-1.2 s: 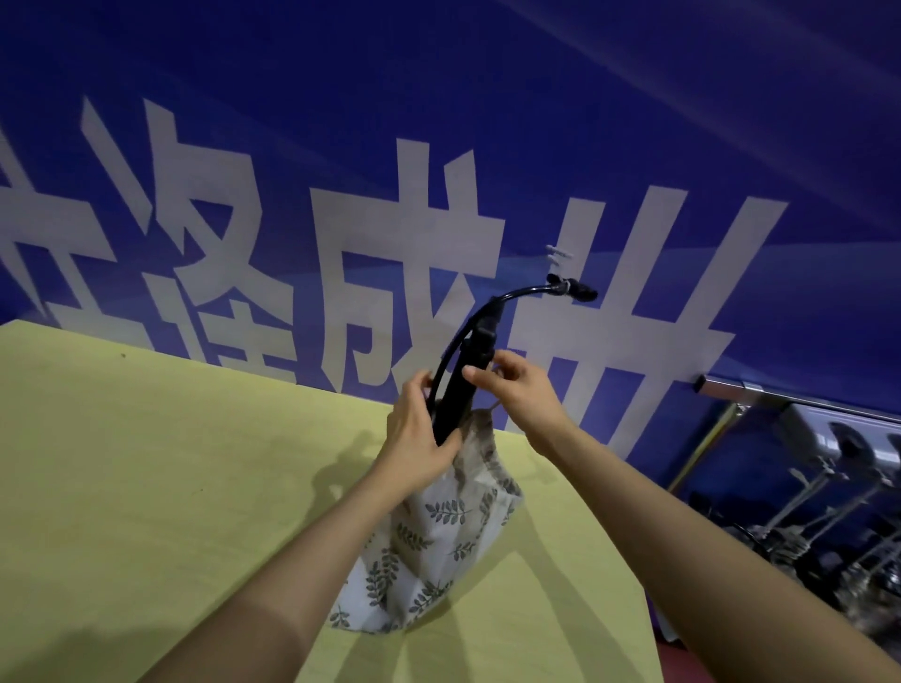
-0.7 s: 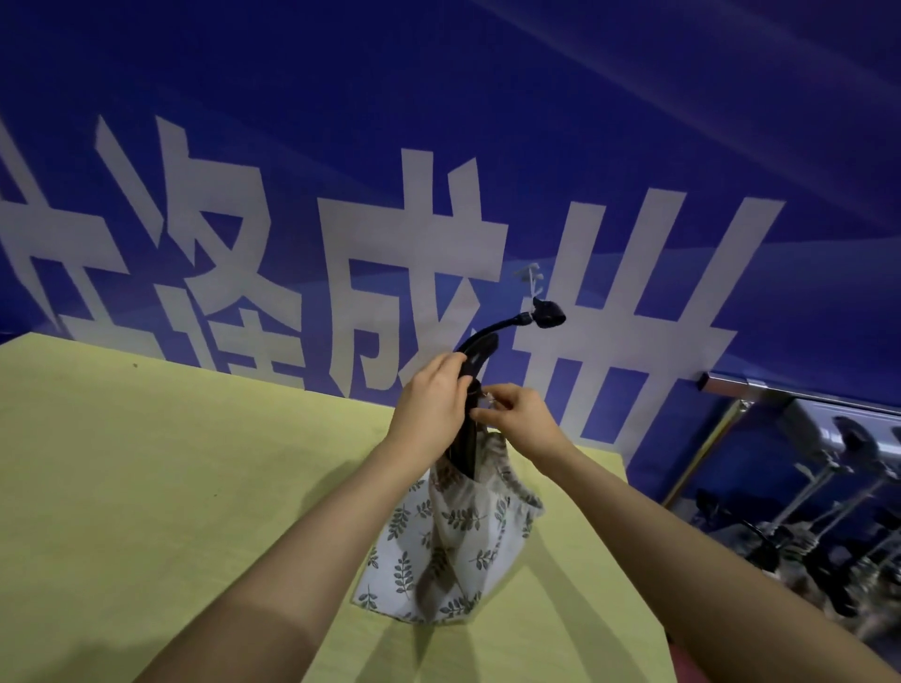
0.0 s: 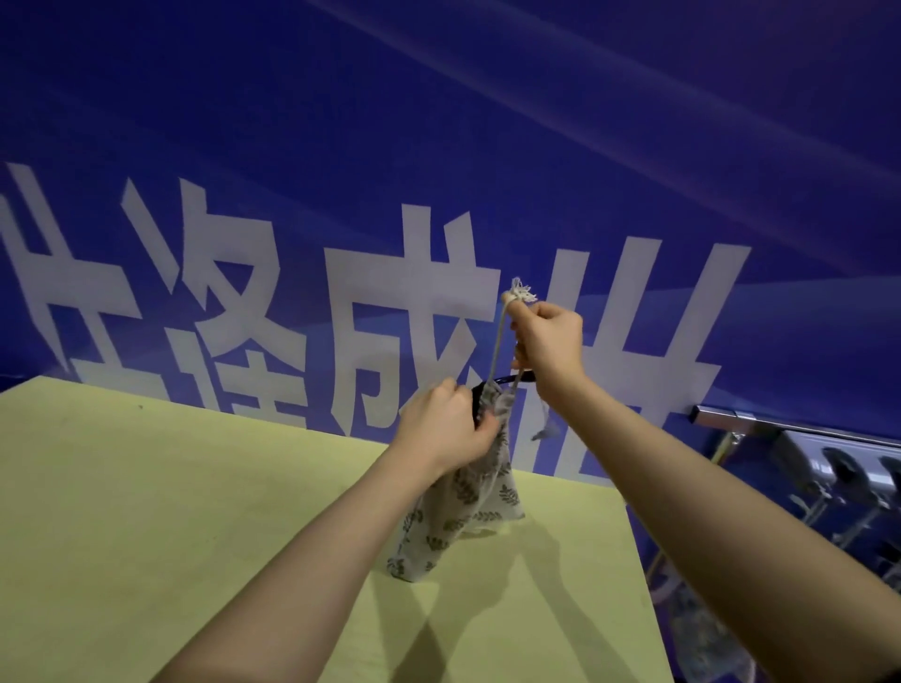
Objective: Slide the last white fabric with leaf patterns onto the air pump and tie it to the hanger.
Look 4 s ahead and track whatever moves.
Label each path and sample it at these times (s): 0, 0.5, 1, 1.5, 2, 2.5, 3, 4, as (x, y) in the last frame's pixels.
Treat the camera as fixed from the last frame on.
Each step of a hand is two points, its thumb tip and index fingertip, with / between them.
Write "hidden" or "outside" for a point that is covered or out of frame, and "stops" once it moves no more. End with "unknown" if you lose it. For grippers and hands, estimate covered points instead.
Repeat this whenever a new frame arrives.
white leaf-patterned drawstring bag: (462, 500) (476, 494) (483, 484) (555, 494) outside outside outside outside
black air pump with hose: (480, 403) (516, 384) (510, 385) (543, 389) outside outside outside outside
left hand: (496, 399)/(465, 401) (526, 395)/(482, 370) (507, 390)/(465, 387) (556, 404)/(473, 420) outside outside outside outside
right hand: (505, 294)/(516, 326) (521, 278)/(537, 312) (533, 282)/(566, 319) (641, 250)/(676, 310) outside outside outside outside

